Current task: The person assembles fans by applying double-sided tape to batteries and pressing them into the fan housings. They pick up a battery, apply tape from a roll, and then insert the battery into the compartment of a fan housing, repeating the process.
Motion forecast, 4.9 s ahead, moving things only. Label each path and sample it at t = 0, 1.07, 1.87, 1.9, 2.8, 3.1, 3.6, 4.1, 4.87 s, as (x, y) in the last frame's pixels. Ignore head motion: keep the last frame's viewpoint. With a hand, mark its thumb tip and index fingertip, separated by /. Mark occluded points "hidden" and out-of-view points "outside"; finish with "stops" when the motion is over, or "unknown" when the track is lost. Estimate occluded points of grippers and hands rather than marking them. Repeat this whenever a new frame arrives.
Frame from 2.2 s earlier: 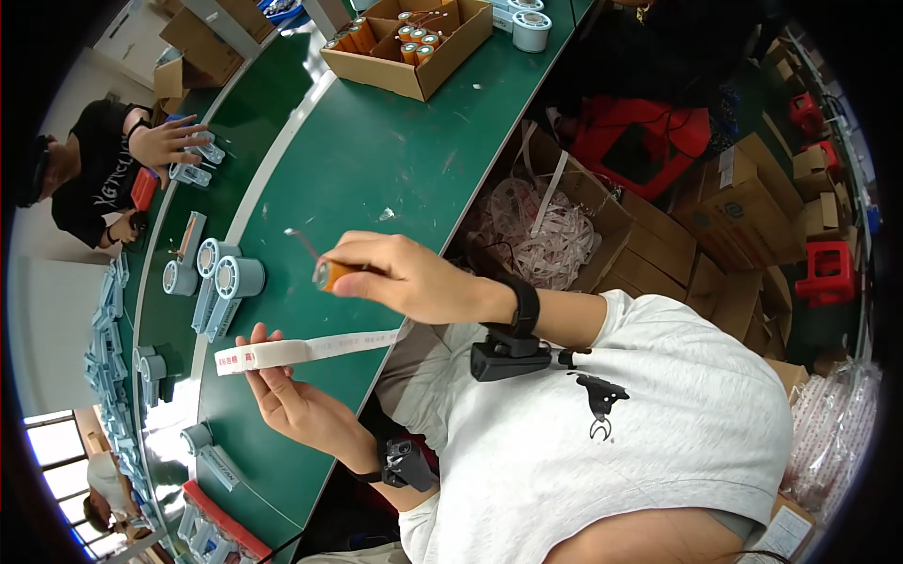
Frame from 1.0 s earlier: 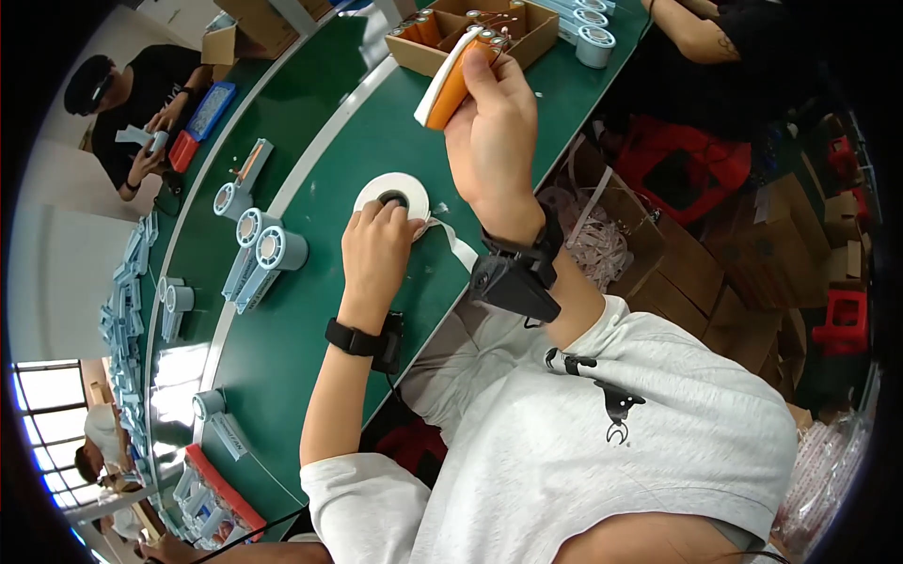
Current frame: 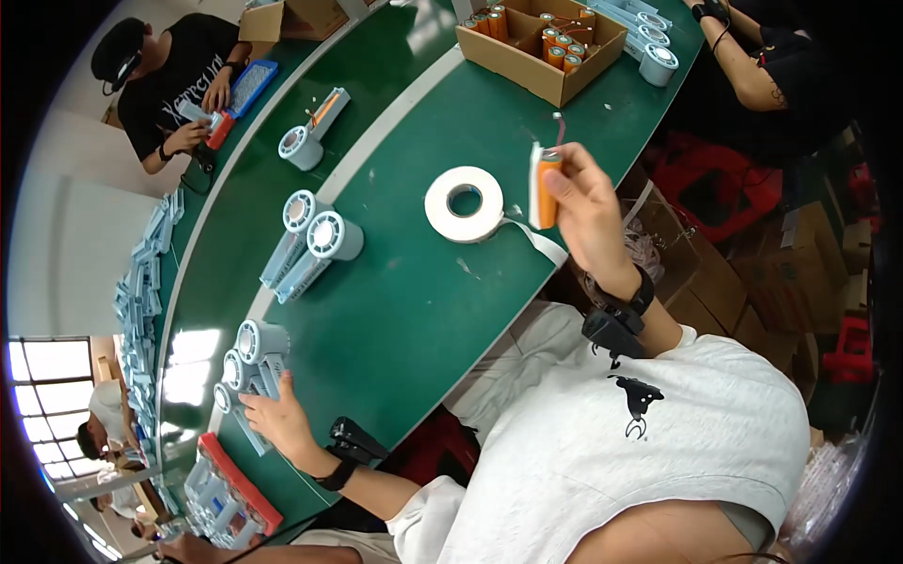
orange battery with wire: (547, 189) (516, 340) (485, 353) (493, 353) (348, 97) outside stops
light blue fan housing: (262, 350) (462, 355) (485, 368) (489, 367) (335, 120) (487, 2) stops
light blue fan housing: (240, 376) (329, 393) stops
orange battery with wire: hidden hidden hidden hidden hidden hidden (416, 106) (466, 112) (466, 112)
left hand: (285, 371)/(242, 397) (432, 359)/(423, 354) (450, 356)/(446, 358) (450, 357)/(445, 359) (316, 130)/(295, 94) (305, 188)/(267, 92) (383, 221)/(367, 179) (439, 120)/(425, 91) (267, 388)/(265, 379)
right hand: (543, 178)/(536, 166) (503, 351)/(486, 330) (477, 349)/(473, 340) (474, 350)/(469, 340) (549, 52)/(550, 46) (518, 58)/(523, 56) (434, 52)/(440, 45) (528, 43)/(526, 54) (513, 38)/(507, 33)

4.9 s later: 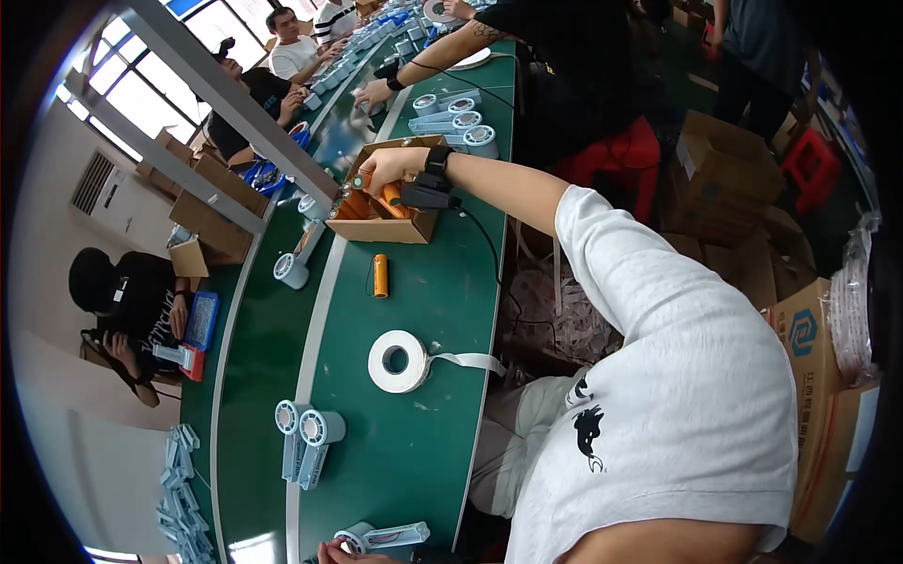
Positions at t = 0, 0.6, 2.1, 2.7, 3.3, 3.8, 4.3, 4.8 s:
orange battery with wire: hidden hidden hidden hidden hidden hidden (328, 283) (324, 257)
orange battery with wire: hidden hidden hidden (359, 244) (379, 270) stops
orange battery with wire: hidden hidden hidden (374, 211) (381, 256) stops
left hand: (327, 551)/(323, 545) (328, 549)/(323, 545) (330, 553)/(325, 544) (331, 544)/(326, 535) (332, 546)/(327, 537) (330, 542)/(325, 536) (326, 542)/(321, 535) (387, 556)/(332, 539)
right hand: (370, 200)/(365, 197) (366, 231)/(353, 225) (341, 213)/(344, 199) (347, 247)/(349, 231) (352, 207)/(346, 193) (379, 210)/(368, 206) (350, 265)/(344, 263) (344, 265)/(345, 253)

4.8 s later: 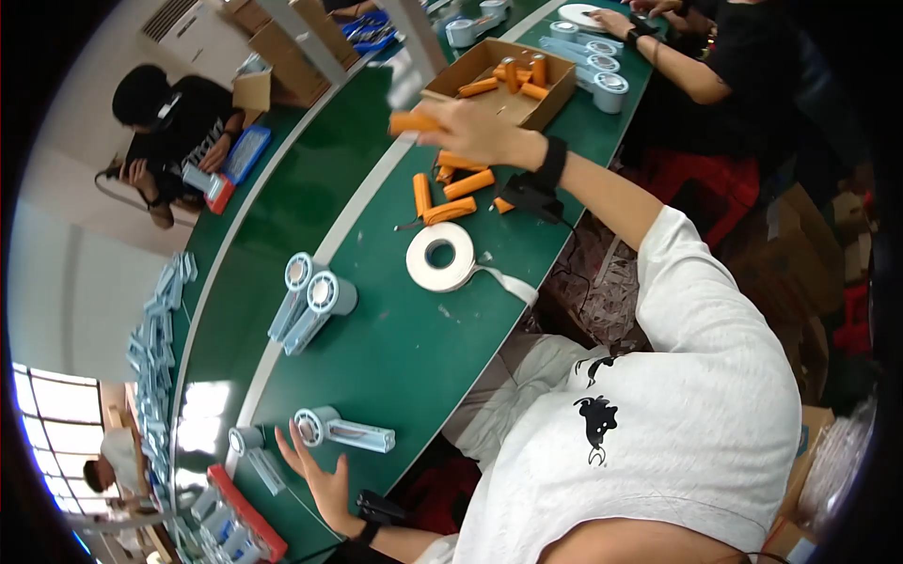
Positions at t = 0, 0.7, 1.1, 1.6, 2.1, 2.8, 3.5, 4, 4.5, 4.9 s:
white double-sided tape roll: (440, 257) (440, 257) (426, 278) (326, 364) (351, 361) (380, 325) (435, 277) stops
light blue fan housing: (336, 430) (336, 430) (336, 430) (336, 430) (336, 430) (336, 430) (336, 430) (405, 389) stops
orange battery with wire: (415, 123) (532, 263) (507, 289) (517, 286) (415, 326) (412, 277) (420, 424) (480, 405) (446, 384) (441, 389)
left hand: (341, 449)/(294, 413) (408, 356)/(405, 310) (444, 309)/(423, 289) (313, 381)/(306, 345) (339, 370)/(337, 341) (424, 324)/(385, 319) (334, 387)/(338, 367) (395, 406)/(387, 396) (409, 390)/(398, 403) (413, 395)/(399, 408)
right hand: (432, 139)/(438, 128) (508, 258)/(486, 267) (470, 314)/(475, 291) (481, 333)/(482, 318) (395, 351)/(382, 325) (392, 271)/(386, 261) (436, 440)/(418, 437) (503, 399)/(491, 396) (454, 385)/(434, 376) (441, 387)/(427, 380)

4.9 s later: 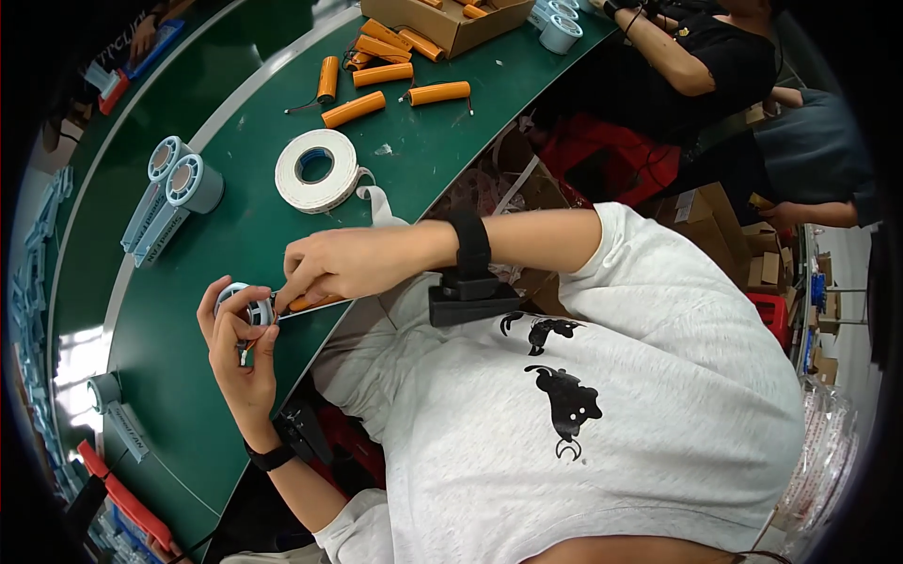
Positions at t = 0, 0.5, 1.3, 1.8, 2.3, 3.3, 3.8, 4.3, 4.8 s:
white double-sided tape roll: (316, 171) (316, 171) (316, 171) (197, 207) (222, 220) (177, 186) (217, 227) (207, 243) (227, 200)
light blue fan housing: (265, 306) (294, 266) outside stops
orange battery with wire: (310, 302) (304, 284) outside outside outside outside outside hidden hidden
orange battery with wire: (353, 109) (353, 109) (395, 106) (379, 152) (343, 184) (407, 140) (335, 179) (235, 209) (276, 146)
left hand: (273, 321)/(257, 339) (257, 327)/(243, 269) (255, 220)/(279, 149) (233, 252)/(199, 216) (262, 261)/(215, 233) (184, 194)/(175, 168) (232, 236)/(207, 207) (230, 238)/(218, 232) (260, 193)/(254, 211)
right hand: (309, 311)/(292, 302) (298, 301)/(279, 289) (384, 96)/(367, 103) (368, 151)/(340, 148) (323, 182)/(305, 182) (395, 137)/(394, 136) (325, 158)/(306, 164) (253, 204)/(239, 179) (272, 107)/(262, 106)

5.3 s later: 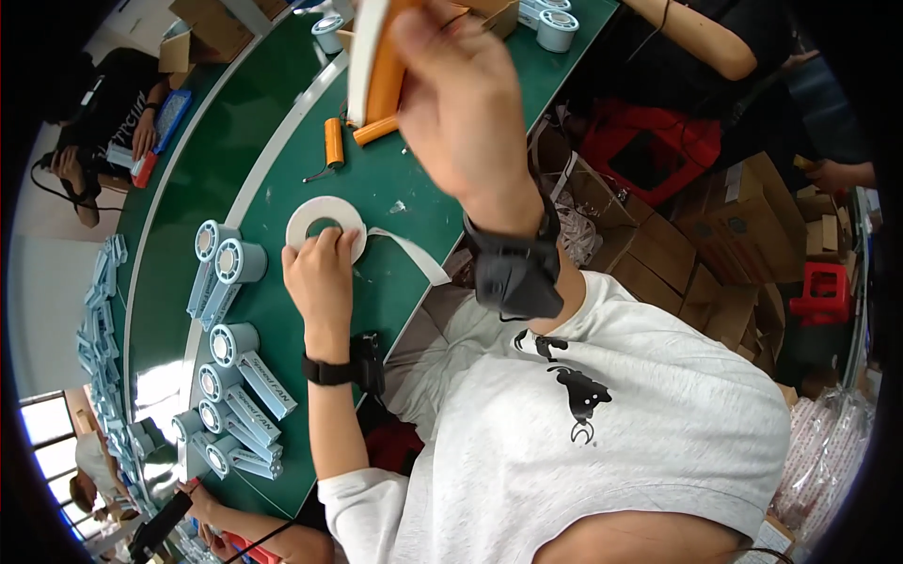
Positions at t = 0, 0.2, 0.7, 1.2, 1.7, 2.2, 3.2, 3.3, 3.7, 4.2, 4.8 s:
white double-sided tape roll: (326, 233) (338, 216) (338, 216) (338, 216) (338, 216) (338, 216) (338, 216) (338, 216) (283, 232) (274, 322) (217, 345)
orange battery with wire: (384, 59) (304, 386) (341, 385) (377, 383) (316, 385) (325, 365) (214, 164) stops
light blue fan housing: (247, 360) (247, 360) (259, 357) (327, 346) (312, 347) (307, 357) (195, 213) stops
orange battery with wire: (442, 134) (442, 134) (442, 134) (442, 134) (442, 134) (442, 134) (443, 123) (441, 128) (432, 190) (432, 252) (403, 272)
left hand: (347, 235)/(341, 248) (270, 277)/(270, 252) (245, 372)/(248, 346) (319, 357)/(315, 349) (325, 352)/(316, 354) (321, 354)/(307, 331) (242, 244)/(249, 205) (266, 248)/(274, 211) (298, 276)/(288, 234) (311, 339)/(272, 316) (239, 350)/(208, 325)
right hand: (407, 38)/(368, 40) (327, 405)/(307, 402) (331, 406)/(329, 399) (431, 351)/(422, 346) (362, 343)/(340, 336) (340, 335)/(328, 326) (438, 144)/(440, 131) (436, 146)/(437, 133) (425, 202)/(421, 182) (403, 234)/(398, 259) (378, 302)/(385, 296)

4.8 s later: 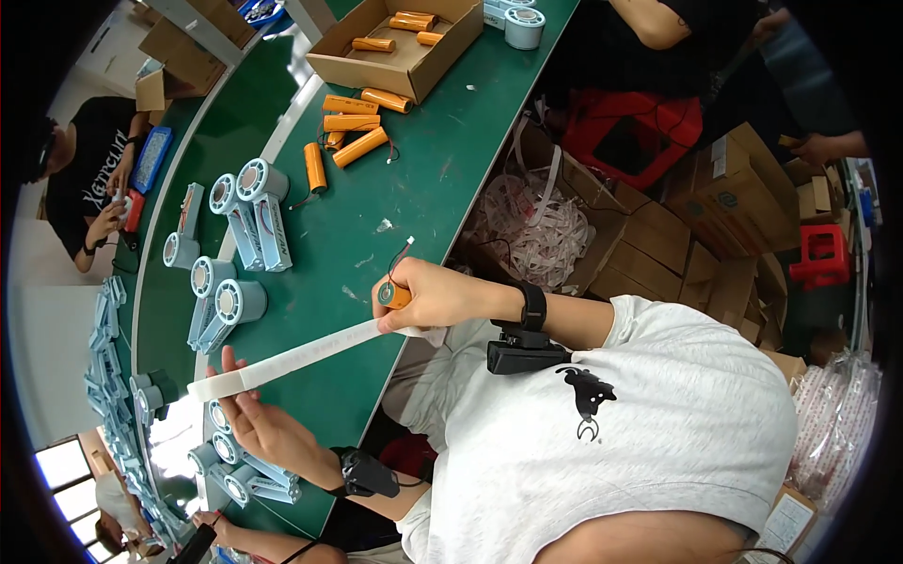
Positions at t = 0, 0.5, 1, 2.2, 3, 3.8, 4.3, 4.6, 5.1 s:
white double-sided tape roll: (223, 385) (273, 355) (275, 343) hidden hidden (291, 409) (288, 409) (282, 408) (219, 414)
orange battery with wire: (394, 295) (302, 313) (281, 293) (450, 297) (376, 286) (183, 200) (206, 149) stops
light blue fan housing: (265, 202) (265, 202) (265, 202) (345, 282) (339, 282) (186, 225) (201, 175) stops
orange battery with wire: (360, 147) (360, 147) (360, 147) (360, 147) (360, 147) (377, 168) (390, 242) (325, 387) (383, 272)
left hand: (244, 387)/(212, 366) (302, 361)/(288, 346) (301, 345)/(291, 343) (343, 306)/(332, 296) (344, 295)/(335, 261) (176, 246)/(150, 225) (307, 426)/(277, 400) (300, 416)/(281, 417) (247, 403)/(208, 385)
right hand: (373, 326)/(380, 319) (306, 334)/(292, 310) (261, 274)/(261, 282) (448, 314)/(444, 306) (358, 288)/(351, 275) (385, 193)/(393, 185) (360, 275)/(364, 260) (322, 405)/(317, 386) (367, 306)/(383, 312)

